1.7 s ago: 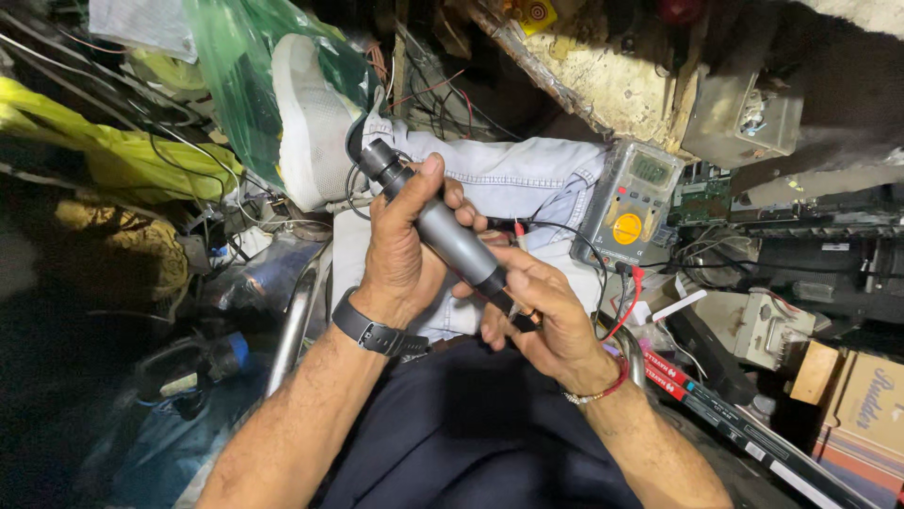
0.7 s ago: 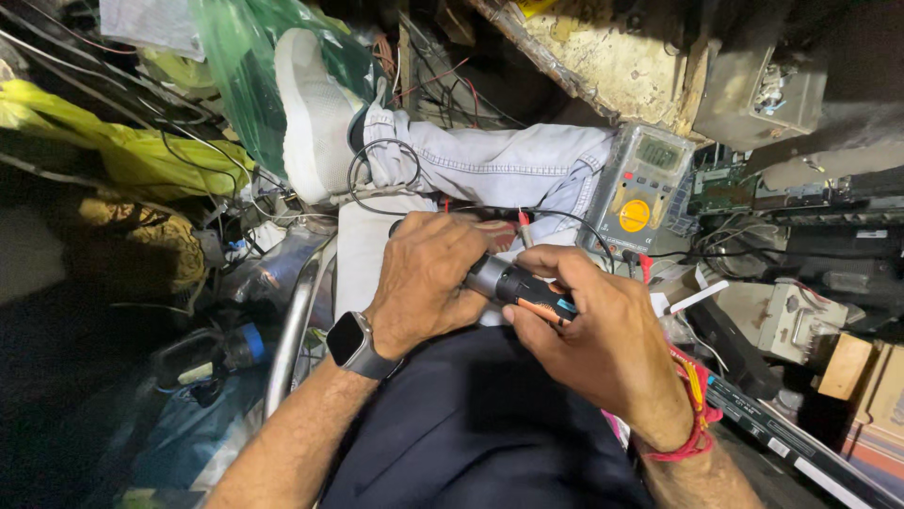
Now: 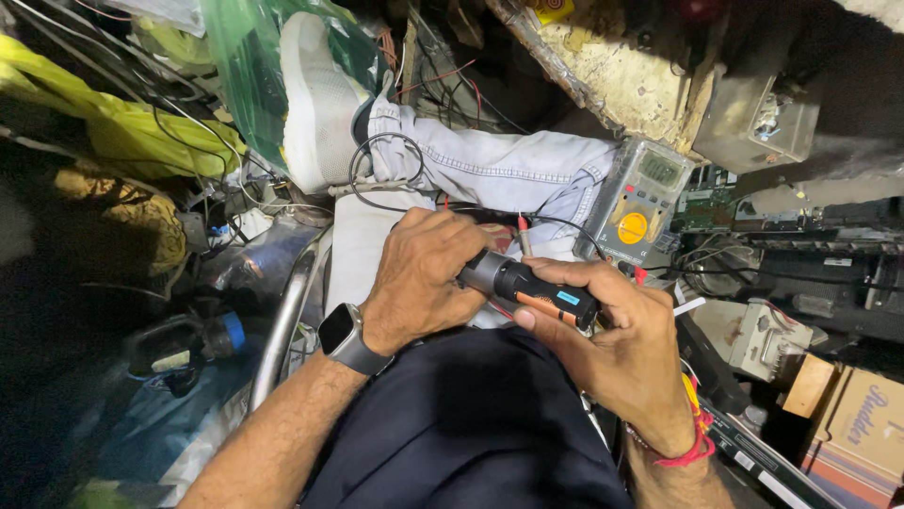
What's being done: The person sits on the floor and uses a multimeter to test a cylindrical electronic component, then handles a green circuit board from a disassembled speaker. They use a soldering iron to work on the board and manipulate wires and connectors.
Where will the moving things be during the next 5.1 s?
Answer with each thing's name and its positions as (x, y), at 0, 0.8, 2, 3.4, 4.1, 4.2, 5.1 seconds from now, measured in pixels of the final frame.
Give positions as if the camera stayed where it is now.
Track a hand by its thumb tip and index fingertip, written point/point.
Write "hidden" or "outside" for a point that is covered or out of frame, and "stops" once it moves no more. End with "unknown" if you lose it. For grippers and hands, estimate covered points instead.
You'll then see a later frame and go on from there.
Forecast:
grey cylindrical wireless microphone body: (483, 271) (480, 276) (507, 325) (509, 320) (506, 301) (504, 291) (504, 263)
left hand: (484, 280)/(495, 246) (491, 288)/(487, 266) (491, 332)/(488, 319) (493, 328)/(492, 318) (491, 279)/(490, 282) (483, 276)/(492, 256) (440, 261)/(427, 178)
right hand: (521, 313)/(538, 267) (533, 293)/(561, 226) (643, 274)/(557, 233) (723, 284)/(633, 229) (533, 346)/(535, 300) (531, 336)/(533, 285) (536, 324)/(548, 268)

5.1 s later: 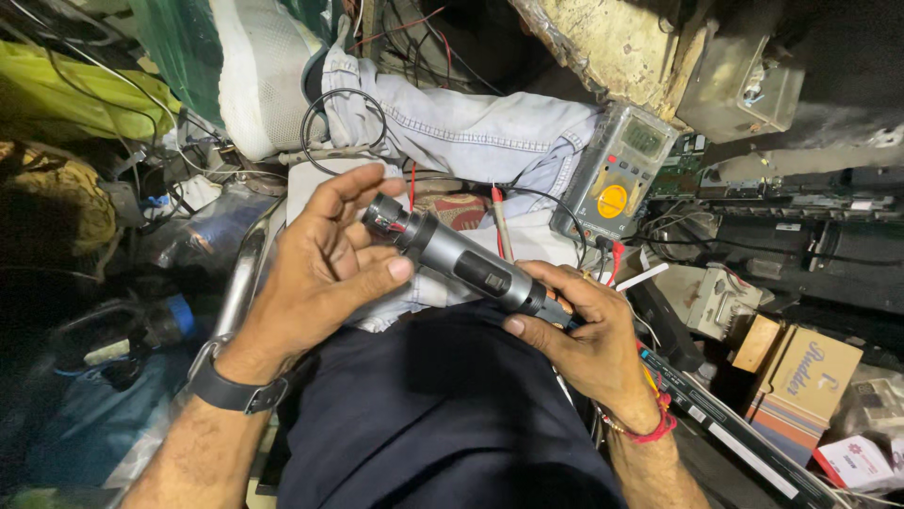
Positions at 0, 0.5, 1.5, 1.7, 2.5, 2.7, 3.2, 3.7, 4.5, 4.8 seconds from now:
grey cylindrical wireless microphone body: (473, 266) (456, 278) (459, 281) (458, 280) (454, 276) (460, 277) (459, 277) (461, 277) (359, 347) (377, 354)
multimeter probe with red lead: (501, 226) (501, 226) (501, 226) (501, 226) (501, 226) (501, 226) (501, 226) (501, 226) (490, 257) (621, 330)
left hand: (402, 267)/(385, 172) (417, 273)/(410, 195) (409, 258)/(389, 174) (408, 261)/(389, 177) (400, 278)/(335, 155) (419, 275)/(401, 198) (418, 270)/(403, 195) (425, 271)/(413, 190) (412, 297)/(415, 209) (434, 302)/(444, 224)
right hand: (508, 328)/(519, 269) (491, 304)/(472, 279) (509, 283)/(466, 275) (507, 284)/(467, 278) (488, 295)/(466, 297) (491, 292)/(467, 307) (487, 291)/(466, 312) (481, 291)/(465, 301) (522, 257)/(499, 231) (585, 299)/(609, 266)

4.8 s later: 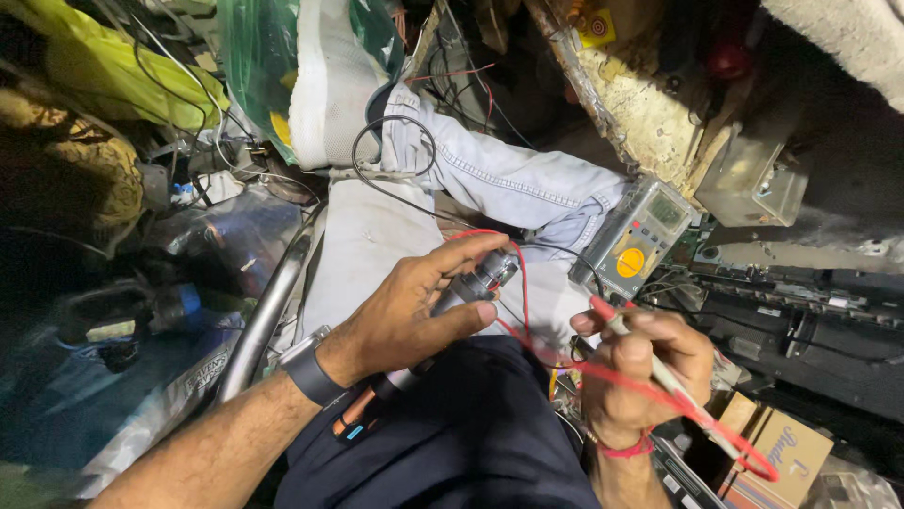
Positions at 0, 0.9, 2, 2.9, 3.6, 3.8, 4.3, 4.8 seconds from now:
grey cylindrical wireless microphone body: (421, 353) (425, 353) (429, 350) (427, 353) (428, 350) (432, 347) (426, 340) (432, 335)
multimeter probe with red lead: (657, 370) (585, 360) (579, 361) (584, 367) (574, 372) (572, 374) (599, 336) (575, 335)
left hand: (490, 315)/(506, 246) (493, 328)/(511, 248) (502, 327)/(510, 247) (499, 327)/(507, 248) (495, 327)/(505, 251) (497, 326)/(508, 250) (490, 291)/(498, 227) (478, 271)/(492, 217)
right hand: (628, 338)/(651, 314) (528, 321)/(538, 306) (526, 320)/(538, 305) (528, 314)/(541, 305) (524, 316)/(540, 305) (524, 312)/(540, 300) (556, 296)/(570, 282) (528, 302)/(533, 277)

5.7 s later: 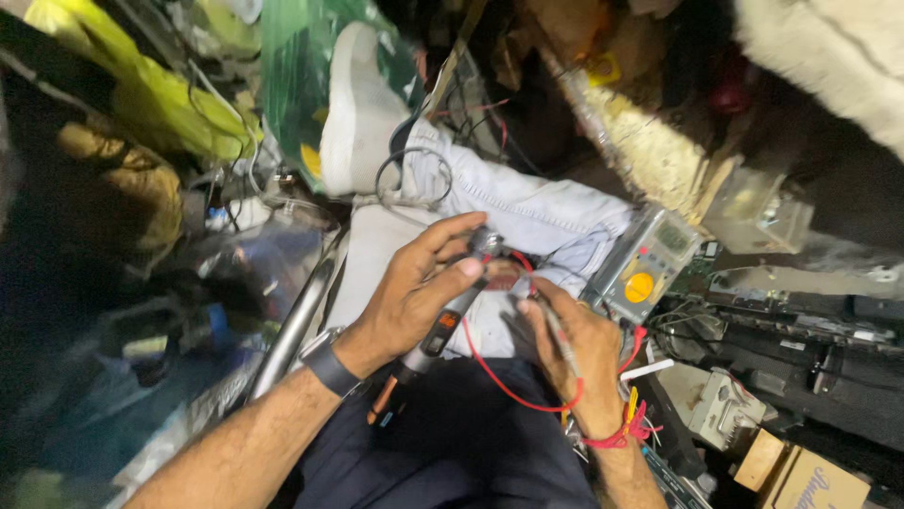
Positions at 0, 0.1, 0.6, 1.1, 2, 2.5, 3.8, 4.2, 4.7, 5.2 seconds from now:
grey cylindrical wireless microphone body: (436, 335) (428, 310) (433, 244) (407, 232) (393, 214) stops
multimeter probe with red lead: (555, 328) (524, 317) (559, 297) hidden hidden hidden hidden hidden hidden hidden
left hand: (474, 268)/(483, 221) (449, 237)/(448, 191) (423, 187)/(395, 140) (406, 207)/(371, 155) (386, 186)/(332, 144) (384, 173)/(325, 136) (376, 166)/(326, 137) stops
right hand: (534, 317)/(538, 283) (549, 334)/(533, 279) (681, 213)/(697, 185) outside outside outside outside outside outside outside

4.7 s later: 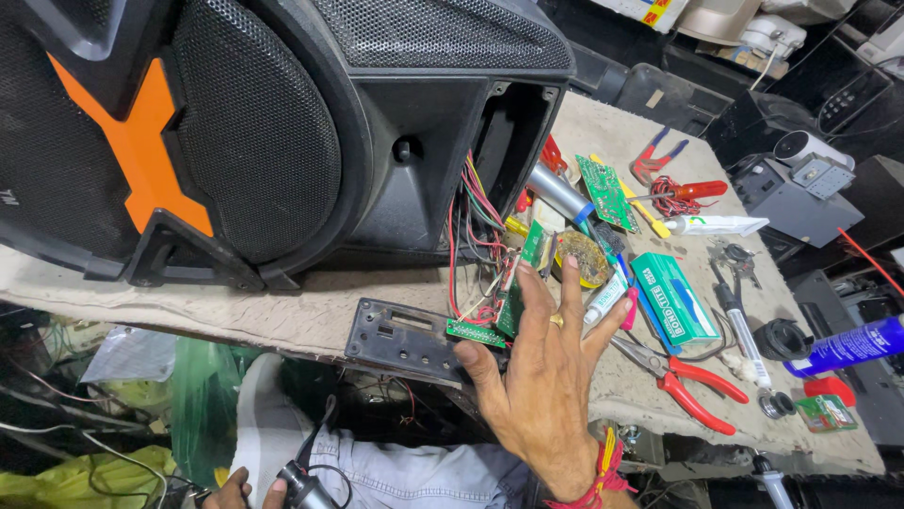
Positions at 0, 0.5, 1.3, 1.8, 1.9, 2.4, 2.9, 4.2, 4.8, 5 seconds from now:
grey cylindrical wireless microphone body: (314, 496) (313, 498) (314, 496) (313, 493) (312, 493) (313, 495) (312, 495) (326, 496) outside outside
left hand: (285, 465)/(239, 452) (283, 466)/(239, 453) (282, 463)/(238, 453) (278, 460)/(233, 448) (277, 460)/(231, 448) (272, 456)/(228, 443) (271, 454)/(229, 444) (289, 448)/(248, 430) (515, 426)/(457, 379) (563, 380)/(532, 307)
right hand: (456, 343)/(530, 270) (458, 342)/(530, 270) (458, 343)/(529, 267) (504, 355)/(570, 275) (541, 348)/(601, 281) (480, 344)/(543, 273) (500, 318)/(531, 271) (630, 271)/(642, 238) (570, 273)/(554, 213) (571, 263)/(561, 222)

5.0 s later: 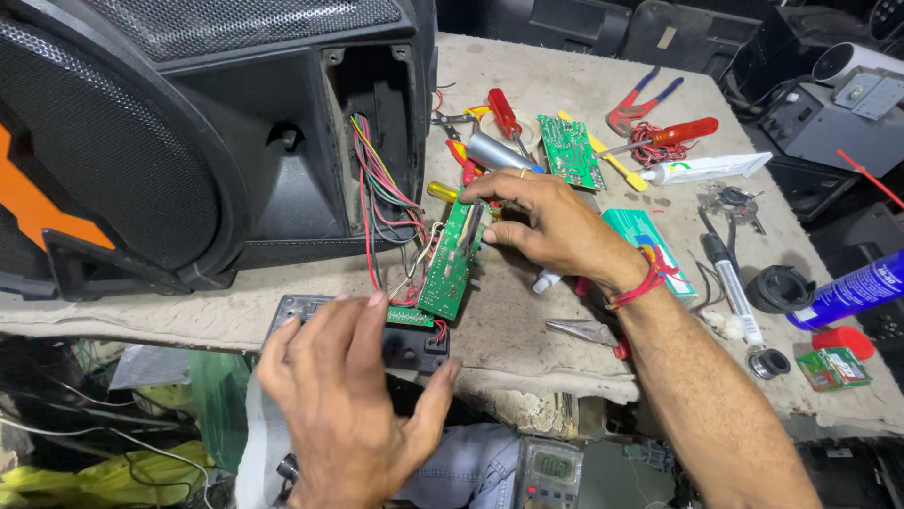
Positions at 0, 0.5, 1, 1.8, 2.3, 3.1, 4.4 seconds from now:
long green circuit board with display and knobs: (452, 259) (459, 250) (445, 256) (413, 262) (415, 272) (425, 280) (419, 279)
left hand: (446, 363)/(371, 295) (458, 316)/(390, 226) (416, 330)/(320, 230) (355, 334)/(253, 229) (346, 345)/(246, 234) (454, 420)/(436, 355) (403, 349)/(425, 301)
right hand: (484, 236)/(465, 195) (490, 232)/(475, 191) (515, 216)/(488, 183) (528, 192)/(531, 157) (472, 292)/(460, 280) (445, 309)/(451, 266) (472, 308)/(476, 255)

